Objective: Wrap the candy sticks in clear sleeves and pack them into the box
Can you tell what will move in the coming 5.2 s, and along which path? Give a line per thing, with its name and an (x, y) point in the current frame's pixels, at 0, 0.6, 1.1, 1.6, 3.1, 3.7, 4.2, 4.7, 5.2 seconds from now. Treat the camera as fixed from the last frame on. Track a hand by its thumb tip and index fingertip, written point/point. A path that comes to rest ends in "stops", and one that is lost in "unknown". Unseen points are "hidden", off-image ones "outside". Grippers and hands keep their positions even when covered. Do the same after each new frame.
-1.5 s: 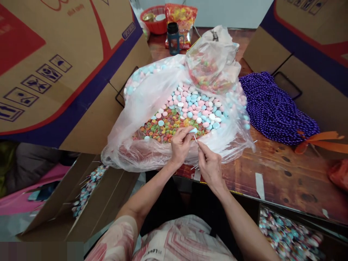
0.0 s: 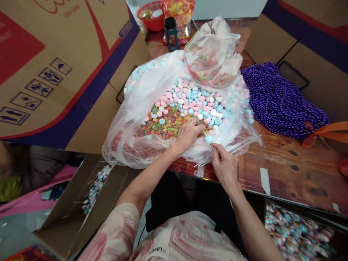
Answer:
white stick with marshmallow candies: (209, 139) (210, 139) (208, 139) (209, 140) (203, 136) (198, 139) (212, 139) (220, 142) (221, 144)
left hand: (201, 130)/(202, 131) (199, 121)/(200, 124) (199, 127)/(201, 130) (196, 125)/(199, 127) (194, 126)/(196, 121) (197, 129)/(196, 126) (206, 125)/(205, 124) (207, 125)/(209, 126) (208, 127)/(214, 121)
right hand: (214, 148)/(209, 145) (215, 148)/(209, 146) (213, 148)/(208, 145) (214, 150)/(208, 146) (207, 145)/(201, 143) (202, 148)/(199, 150) (213, 143)/(211, 151) (221, 148)/(219, 156) (222, 150)/(220, 158)

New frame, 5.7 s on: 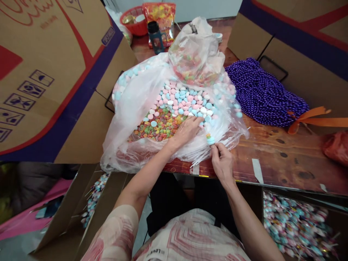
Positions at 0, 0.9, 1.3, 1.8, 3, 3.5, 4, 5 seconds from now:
white stick with marshmallow candies: (210, 140) (200, 140) (197, 139) (198, 136) (192, 139) (193, 137) (190, 139) (204, 136)
pale pink marshmallow: hidden (191, 126) (193, 129) (196, 131) (188, 133) (190, 131) (187, 134) (202, 132)
left hand: (198, 127)/(204, 123) (194, 127)/(193, 122) (191, 131)/(194, 126) (192, 134)/(197, 129) (182, 125)/(182, 123) (181, 124)/(181, 122) (182, 125)/(181, 123) (190, 113)/(197, 110)
right hand: (212, 146)/(211, 154) (203, 147)/(201, 152) (199, 146)/(199, 153) (199, 140)/(199, 148) (196, 145)/(195, 151) (195, 143)/(194, 150) (193, 145)/(193, 153) (206, 142)/(205, 151)

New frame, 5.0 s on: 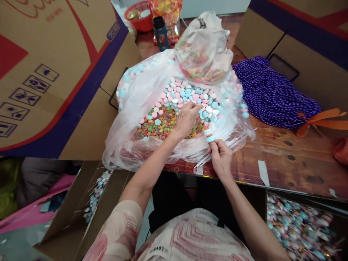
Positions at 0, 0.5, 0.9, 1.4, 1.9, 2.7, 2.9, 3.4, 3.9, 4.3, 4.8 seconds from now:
white stick with marshmallow candies: (210, 136) (209, 137) (208, 137) (209, 136) (216, 136) (214, 136) (208, 138) (201, 137) (199, 136) (197, 136) (200, 134)
pale pink marshmallow: (208, 132) (207, 131) (206, 132) (208, 131) (215, 130) (212, 130) (206, 132) (197, 132) stops
white and blue marshmallow: hidden hidden hidden hidden hidden (201, 117) (196, 119) (192, 122) (193, 124) (194, 126) (195, 126)
left hand: (196, 112)/(203, 109) (194, 117)/(198, 115) (192, 117)/(196, 116) (200, 126)/(203, 122) (204, 126)/(209, 122) (201, 120)/(202, 114) (198, 120)/(197, 116) (193, 121)/(194, 118) (193, 126)/(195, 122) (193, 128)/(197, 123) (194, 129)/(197, 120)
right hand: (212, 142)/(211, 152) (210, 143)/(209, 151) (209, 143)/(208, 151) (211, 143)/(209, 151) (216, 141)/(213, 149) (214, 142)/(211, 150) (209, 143)/(208, 151) (203, 144)/(202, 151) (202, 142)/(202, 152) (199, 140)/(199, 149) (204, 140)/(203, 148)

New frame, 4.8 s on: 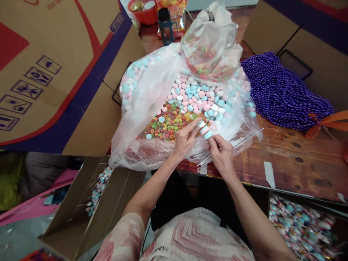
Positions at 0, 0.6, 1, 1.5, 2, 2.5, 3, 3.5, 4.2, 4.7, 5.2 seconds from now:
white stick with marshmallow candies: (207, 133) (281, 152) (280, 156) stops
white stick with marshmallow candies: hidden hidden hidden hidden hidden (217, 157) (218, 182) (197, 138) (193, 137) (200, 135) (213, 139)
pale pink marshmallow: (205, 130) (281, 148) stops
white and blue marshmallow: (202, 125) (280, 142) (277, 140) stops
blue marshmallow: (162, 119) (163, 120) (169, 119) (188, 121) (190, 120) (190, 120) (190, 122) (187, 122) (189, 127) (200, 133) (213, 138)
left hand: (200, 127)/(203, 118) (162, 122)/(165, 119) (170, 121)/(170, 118) (189, 123)/(193, 120) (188, 112)/(193, 108) (186, 117)/(188, 112) (188, 124)/(193, 116) (191, 124)/(189, 119) (189, 128)/(190, 123) (196, 134)/(202, 128) (196, 123)/(202, 123)
right hand: (210, 139)/(208, 147) (280, 159)/(284, 159) (222, 158)/(219, 151) (223, 154)/(216, 150) (226, 153)/(220, 153) (234, 158)/(229, 162) (237, 184)/(240, 193) (205, 150)/(202, 154) (197, 145)/(191, 144) (201, 140)/(198, 145) (213, 146)/(209, 149)

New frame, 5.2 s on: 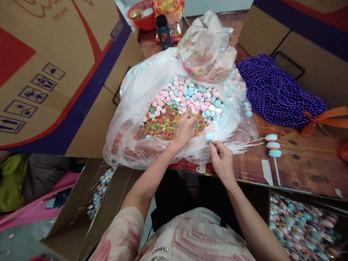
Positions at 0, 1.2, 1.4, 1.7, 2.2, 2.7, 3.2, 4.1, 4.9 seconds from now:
white stick with marshmallow candies: (209, 138) (201, 136) (200, 137) (200, 134) (208, 134) (206, 134) (205, 134) (204, 134) (202, 137)
blue marshmallow: (209, 137) (201, 135) (199, 136) (199, 134) (208, 134) (206, 134) (205, 134) (204, 134) (202, 137)
pink marshmallow: hidden hidden hidden hidden hidden hidden (191, 103) (193, 117) (195, 123)
left hand: (193, 124)/(199, 123) (200, 127)/(198, 126) (198, 126)/(190, 123) (199, 127)/(195, 126) (192, 114)/(198, 111) (191, 112)/(191, 112) (192, 111)/(195, 107) (194, 122)/(195, 115) (197, 124)/(197, 119)
right hand: (210, 144)/(206, 148) (203, 143)/(201, 148) (202, 144)/(200, 148) (200, 141)/(198, 145) (208, 139)/(208, 146) (206, 140)/(207, 148) (206, 140)/(206, 148) (205, 140)/(203, 146) (204, 142)/(203, 148)

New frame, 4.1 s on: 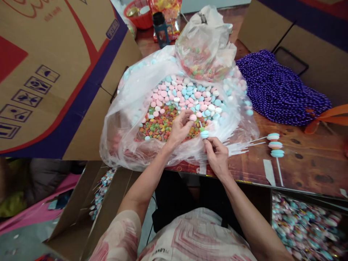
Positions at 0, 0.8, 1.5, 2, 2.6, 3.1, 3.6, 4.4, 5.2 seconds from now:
white stick with marshmallow candies: (204, 135) (202, 137) (197, 136) (197, 136) (197, 135) (205, 133) (212, 135) (210, 136) (197, 137)
blue marshmallow: (204, 134) (202, 137) (197, 136) (197, 136) (197, 136) (206, 134) (212, 138) (211, 137) (197, 138)
pink marshmallow: (193, 117) (194, 124) (189, 121) (190, 120) (195, 125) (202, 126) (210, 129) (209, 129) (193, 130)
left hand: (194, 122)/(195, 115) (197, 125)/(197, 119) (191, 119)/(191, 119) (188, 118)/(190, 117) (194, 126)/(197, 123) (192, 122)/(196, 116) (202, 126)/(205, 128) (183, 121)/(187, 121) (191, 127)/(189, 122)
right hand: (205, 141)/(204, 146) (204, 143)/(203, 149) (199, 144)/(196, 144) (199, 144)/(196, 143) (198, 142)/(196, 148) (206, 141)/(206, 147) (213, 144)/(212, 150) (211, 144)/(210, 150) (200, 145)/(197, 148)

